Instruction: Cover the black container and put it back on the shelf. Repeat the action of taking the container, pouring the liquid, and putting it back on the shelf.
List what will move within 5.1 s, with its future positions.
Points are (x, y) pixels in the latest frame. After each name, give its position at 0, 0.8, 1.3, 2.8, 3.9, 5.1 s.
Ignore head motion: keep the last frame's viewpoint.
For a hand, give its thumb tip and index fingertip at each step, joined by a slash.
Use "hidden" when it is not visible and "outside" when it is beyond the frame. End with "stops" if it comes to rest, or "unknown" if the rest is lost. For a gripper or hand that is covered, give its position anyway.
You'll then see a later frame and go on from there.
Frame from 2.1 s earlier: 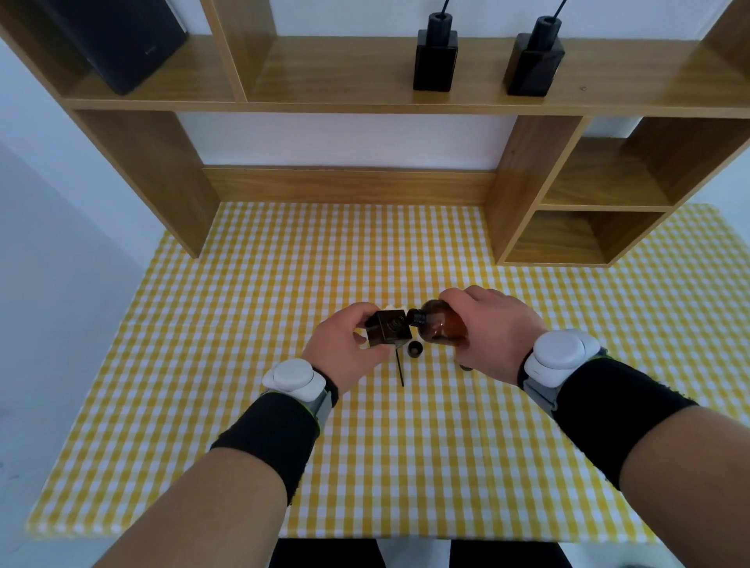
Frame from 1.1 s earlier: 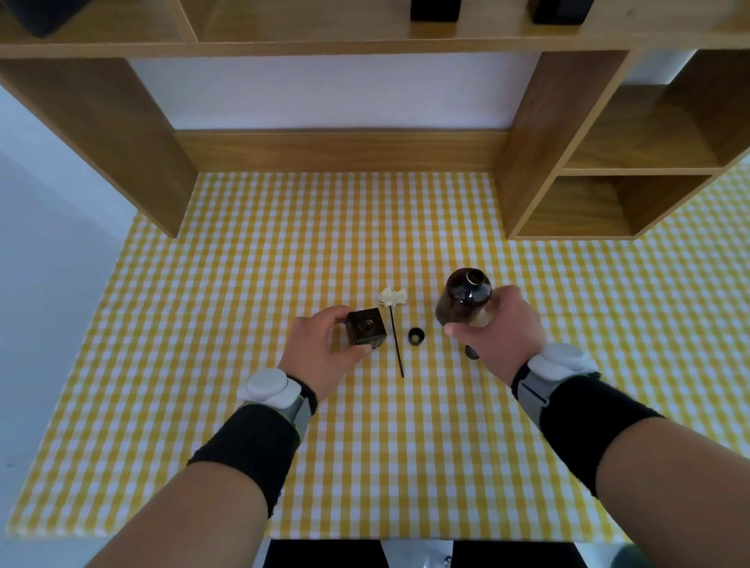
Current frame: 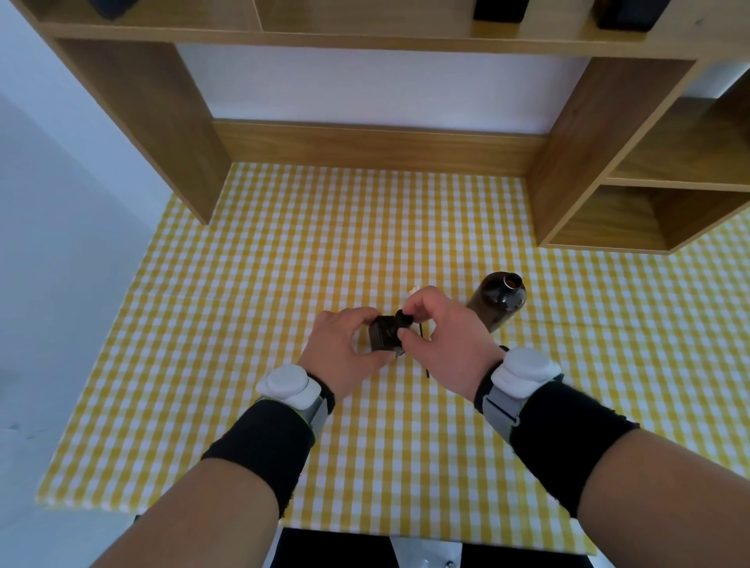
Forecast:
black square diffuser bottle: (384, 334) (391, 333) (380, 328) (387, 167) outside outside
black square diffuser bottle: (500, 9) (500, 9) (500, 9) (500, 9) (500, 9) (442, 91)
small black diffuser cap: (403, 320) (406, 326) (386, 324) (387, 126) outside outside
small black diffuser cap: outside outside outside outside outside (465, 31)
white flower reed stick: (421, 331) (421, 331) (423, 329) (405, 72) outside outside
left hand: (388, 349)/(382, 313) (397, 349)/(390, 315) (380, 341)/(373, 308) (378, 182)/(379, 117) outside (463, 91)/(453, 21)
right hand: (403, 327)/(401, 307) (407, 329)/(409, 308) (414, 313)/(430, 318) (418, 164)/(410, 144) outside (512, 28)/(487, 51)

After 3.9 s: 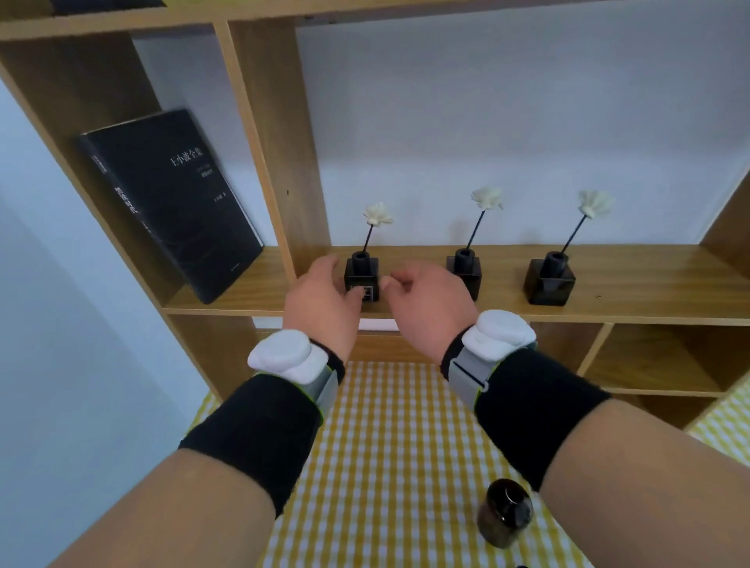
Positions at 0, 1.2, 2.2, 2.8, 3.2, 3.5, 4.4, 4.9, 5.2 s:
black square diffuser bottle: (466, 276) (426, 345) (370, 553) (376, 561) stops
small black diffuser cap: (464, 258) (436, 332) (380, 549) (386, 561) (391, 559) (397, 558) (395, 558) (435, 551) outside
white flower reed stick: (480, 217) (452, 285) (399, 520) (428, 554) (430, 560) stops
left hand: (357, 283)/(335, 255) (440, 365)/(428, 321) outside/(371, 534) outside/(379, 538) outside/(387, 543) outside/(391, 546) outside/(386, 539) outside/(386, 544) outside/(385, 545)
right hand: (387, 272)/(389, 279) (463, 338)/(452, 339) (387, 539)/(382, 539) (425, 533)/outside (389, 543)/(400, 548) (395, 558)/(398, 525) (391, 553)/(387, 520) (433, 560)/(427, 541) outside

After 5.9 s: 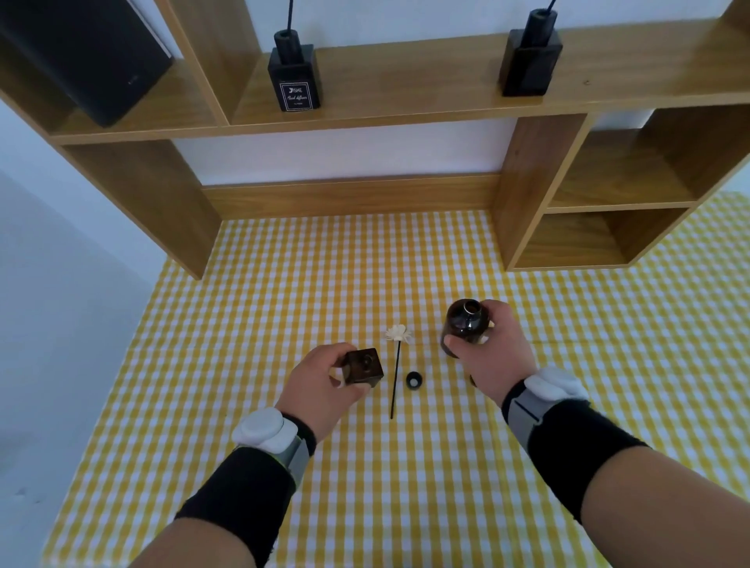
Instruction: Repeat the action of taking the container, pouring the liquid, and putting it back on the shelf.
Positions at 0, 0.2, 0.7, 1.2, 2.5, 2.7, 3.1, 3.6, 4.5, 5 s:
black square diffuser bottle: (362, 367) (361, 364) (364, 353) (367, 352) (368, 355) stops
amber glass refill bottle: (464, 327) (457, 332) (426, 345) stops
left hand: (367, 380)/(359, 346) (367, 378)/(360, 344) (371, 369)/(366, 333) (378, 365)/(371, 331) (376, 367)/(371, 330) (376, 367)/(373, 331) (378, 367)/(374, 334) stops
right hand: (448, 336)/(475, 306) (441, 349)/(460, 318) (424, 368)/(422, 311) (428, 369)/(416, 312) (432, 367)/(410, 313) (432, 363)/(409, 311) (434, 364)/(410, 313) stops

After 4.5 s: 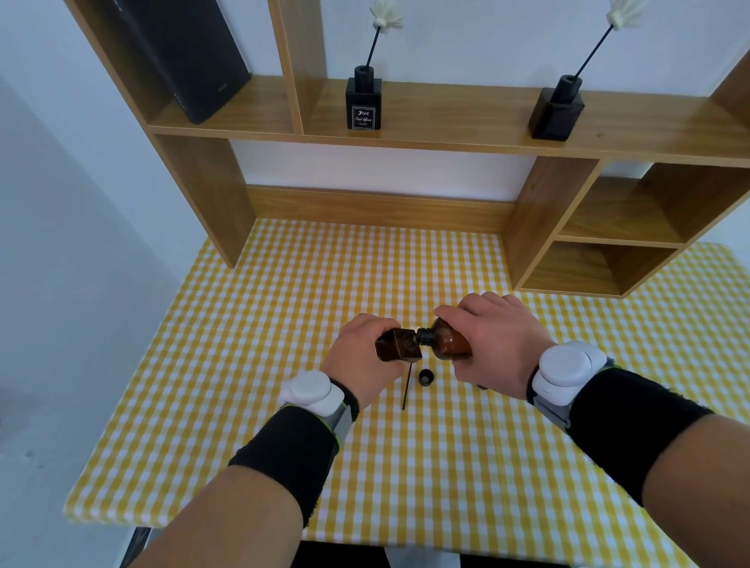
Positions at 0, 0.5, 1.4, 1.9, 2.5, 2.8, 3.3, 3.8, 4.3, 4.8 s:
black square diffuser bottle: (397, 345) (397, 345) (403, 341) (392, 345) (385, 358) (382, 362) (381, 365) (386, 361) (393, 365) (396, 364)
amber glass refill bottle: (450, 338) (450, 338) (449, 339) (460, 329) (467, 329) stops
small black diffuser cap: (425, 377) (425, 377) (425, 377) (425, 377) (425, 377) (420, 381) (395, 352) (396, 356) (401, 357) (404, 359)
left hand: (405, 358)/(403, 329) (405, 358)/(403, 329) (410, 356)/(407, 326) (396, 360)/(387, 327) (387, 373)/(381, 342) (384, 378)/(382, 347) (386, 379)/(383, 350) (392, 376)/(390, 348) (398, 379)/(396, 352) (402, 382)/(400, 354)
right hand: (455, 358)/(437, 312) (455, 360)/(436, 314) (454, 356)/(440, 314) (453, 342)/(466, 306) (446, 368)/(473, 384) (417, 380)/(420, 373) (394, 361)/(397, 350) (384, 362)/(399, 348) (393, 360)/(409, 356) (389, 364)/(420, 361)

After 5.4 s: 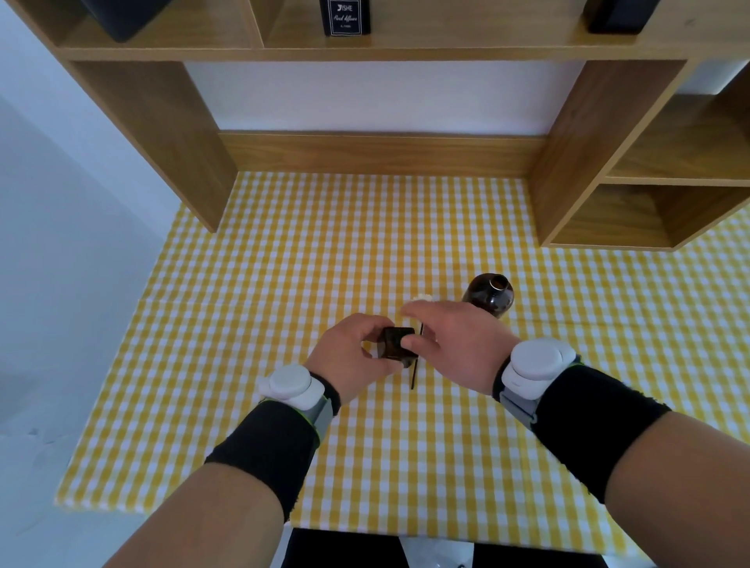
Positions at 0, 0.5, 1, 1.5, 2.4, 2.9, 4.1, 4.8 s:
black square diffuser bottle: (395, 343) (393, 343) (366, 334) (373, 335) (458, 143) outside outside outside
black square diffuser bottle: (620, 15) (620, 15) (620, 15) (620, 15) (620, 15) (620, 15) (604, 9) (522, 101)
small black diffuser cap: (407, 336) (407, 336) (373, 329) (379, 328) (472, 97) outside outside outside
small black diffuser cap: outside outside outside outside outside outside outside (555, 41)
white flower reed stick: (417, 361) (417, 361) (413, 335) (413, 264) outside outside outside outside
left hand: (403, 358)/(400, 328) (401, 360)/(401, 329) (369, 348)/(364, 315) (376, 348)/(367, 312) (455, 153)/(440, 107) outside outside (552, 102)/(535, 6)
right hand: (402, 331)/(404, 317) (401, 340)/(395, 327) (410, 334)/(431, 353) (413, 274)/(408, 290) (506, 121)/(494, 97) outside outside (613, 55)/(595, 46)

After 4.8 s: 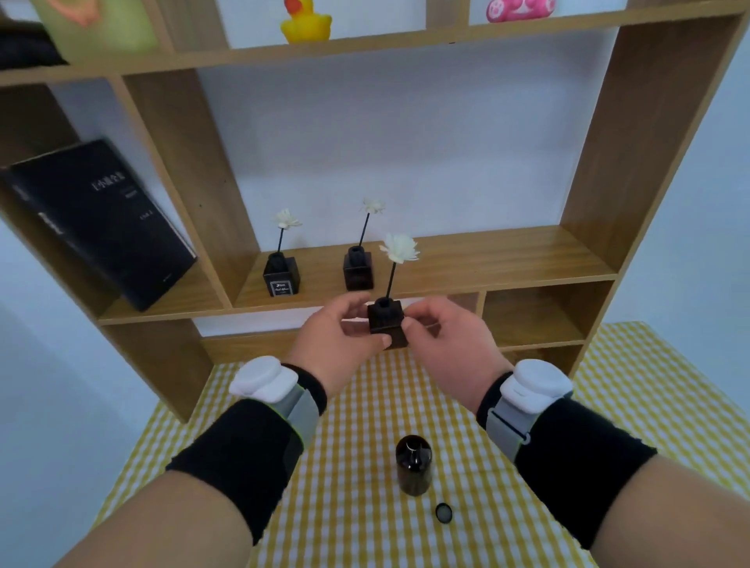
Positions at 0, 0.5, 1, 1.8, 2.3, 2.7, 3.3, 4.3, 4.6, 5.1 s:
black square diffuser bottle: (388, 324) (320, 440) (315, 519) (316, 535) (320, 532) (321, 532) (323, 531) (353, 502) (352, 490) (352, 484)
amber glass refill bottle: (414, 465) (414, 465) (414, 465) (414, 465) (414, 465) (414, 465) (414, 465) (404, 464) (390, 472) (393, 471)
small black diffuser cap: (384, 307) (314, 427) (315, 508) (323, 523) (326, 520) (330, 518) (371, 516) (378, 527) stops
white flower reed stick: (394, 265) (327, 393) (327, 474) (362, 520) stops
left hand: (389, 337)/(372, 291) (317, 454)/(301, 406) (309, 533)/(302, 476) (320, 544)/(312, 483) (319, 542)/(312, 477) (322, 542)/(312, 478) (321, 546)/(310, 481) (345, 521)/(334, 458) (343, 510)/(331, 448) (347, 506)/(332, 443)
right hand: (408, 316)/(403, 309) (331, 431)/(330, 428) (321, 483)/(321, 502) (318, 513)/(335, 526) (326, 518)/(340, 498) (331, 521)/(330, 492) (376, 521)/(374, 509) (396, 485)/(408, 448) (389, 497)/(387, 444) (400, 496)/(386, 444)

